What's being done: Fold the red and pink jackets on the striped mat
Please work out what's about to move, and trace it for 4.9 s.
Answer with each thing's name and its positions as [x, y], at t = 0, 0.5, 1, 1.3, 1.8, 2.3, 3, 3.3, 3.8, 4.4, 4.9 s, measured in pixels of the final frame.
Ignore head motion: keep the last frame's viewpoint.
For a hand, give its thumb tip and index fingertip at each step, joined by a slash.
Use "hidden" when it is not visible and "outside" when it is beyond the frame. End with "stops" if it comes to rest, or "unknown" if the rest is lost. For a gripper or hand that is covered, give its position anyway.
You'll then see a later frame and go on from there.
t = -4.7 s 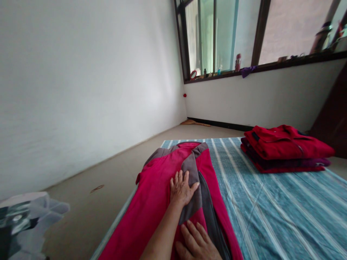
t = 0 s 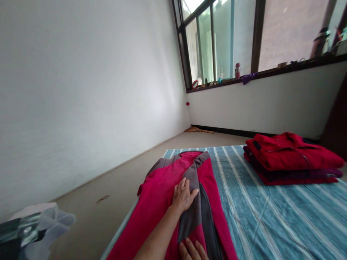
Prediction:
pink and grey fleece jacket: [178, 204] [178, 204] [178, 204] [178, 204] [178, 204] [178, 204] [178, 204] [178, 204] [181, 226] [177, 227] [181, 225]
left hand: [196, 189]/[188, 180] [188, 211]/[181, 196] [164, 252]/[159, 227] outside [151, 243]/[143, 228] [152, 251]/[143, 233] outside/[134, 258] outside/[135, 259] outside/[119, 255] outside/[141, 247] outside/[145, 251]

